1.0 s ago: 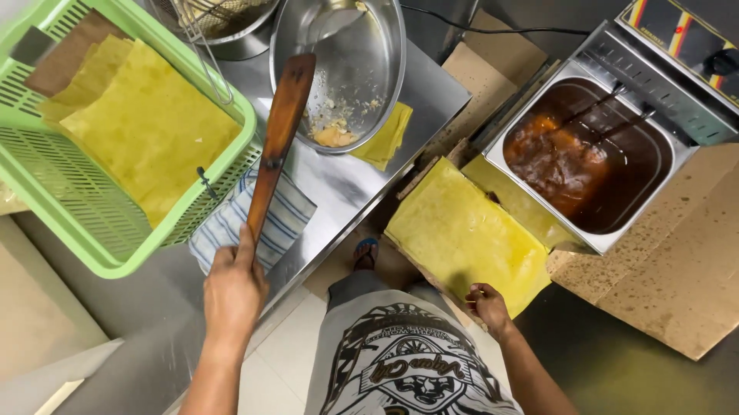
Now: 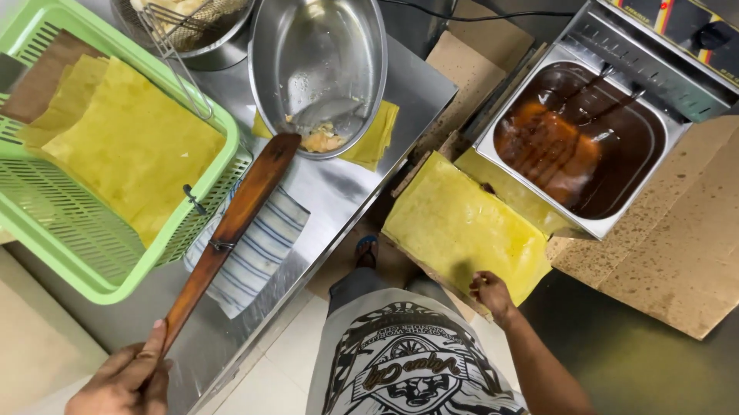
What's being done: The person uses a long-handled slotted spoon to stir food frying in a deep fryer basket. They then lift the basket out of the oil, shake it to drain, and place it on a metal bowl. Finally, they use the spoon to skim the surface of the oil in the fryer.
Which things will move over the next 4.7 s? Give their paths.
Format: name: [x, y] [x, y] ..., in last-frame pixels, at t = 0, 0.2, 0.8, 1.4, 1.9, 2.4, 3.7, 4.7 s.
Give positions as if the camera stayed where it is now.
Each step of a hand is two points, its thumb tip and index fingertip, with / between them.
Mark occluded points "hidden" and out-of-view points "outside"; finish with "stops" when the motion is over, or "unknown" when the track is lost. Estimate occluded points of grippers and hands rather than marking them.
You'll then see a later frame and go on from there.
long wooden-handled mesh skimmer: [232, 228] [239, 228] [396, 188] [494, 190] [488, 196] [515, 198] [481, 135] [502, 184]
left hand: [161, 362]/[163, 323] [203, 353]/[192, 318] [345, 282]/[347, 256] [496, 213]/[490, 179] [488, 213]/[487, 195] [520, 208]/[524, 202] [483, 145]/[468, 155] [499, 191]/[498, 190]
right hand: [476, 277]/[472, 274] [475, 267]/[468, 261] [483, 294]/[477, 295] [495, 327]/[489, 327] [521, 331]/[515, 331] [512, 343]/[505, 342] [480, 370]/[474, 370] [523, 359]/[516, 358]

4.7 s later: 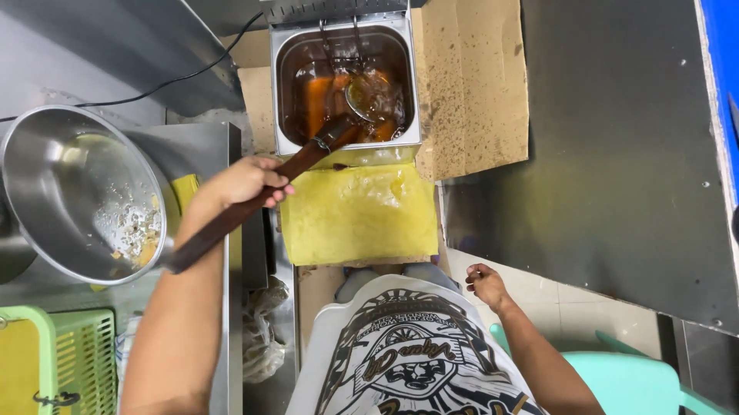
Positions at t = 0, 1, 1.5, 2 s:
long wooden-handled mesh skimmer: [288, 172] [322, 223] [432, 198] [476, 158]
left hand: [286, 179]/[293, 177] [326, 260]/[329, 242] [405, 273]/[415, 265] [328, 282]/[327, 273]
right hand: [469, 269]/[466, 272] [383, 243]/[377, 239] [415, 188]/[416, 189] [450, 155]/[455, 159]

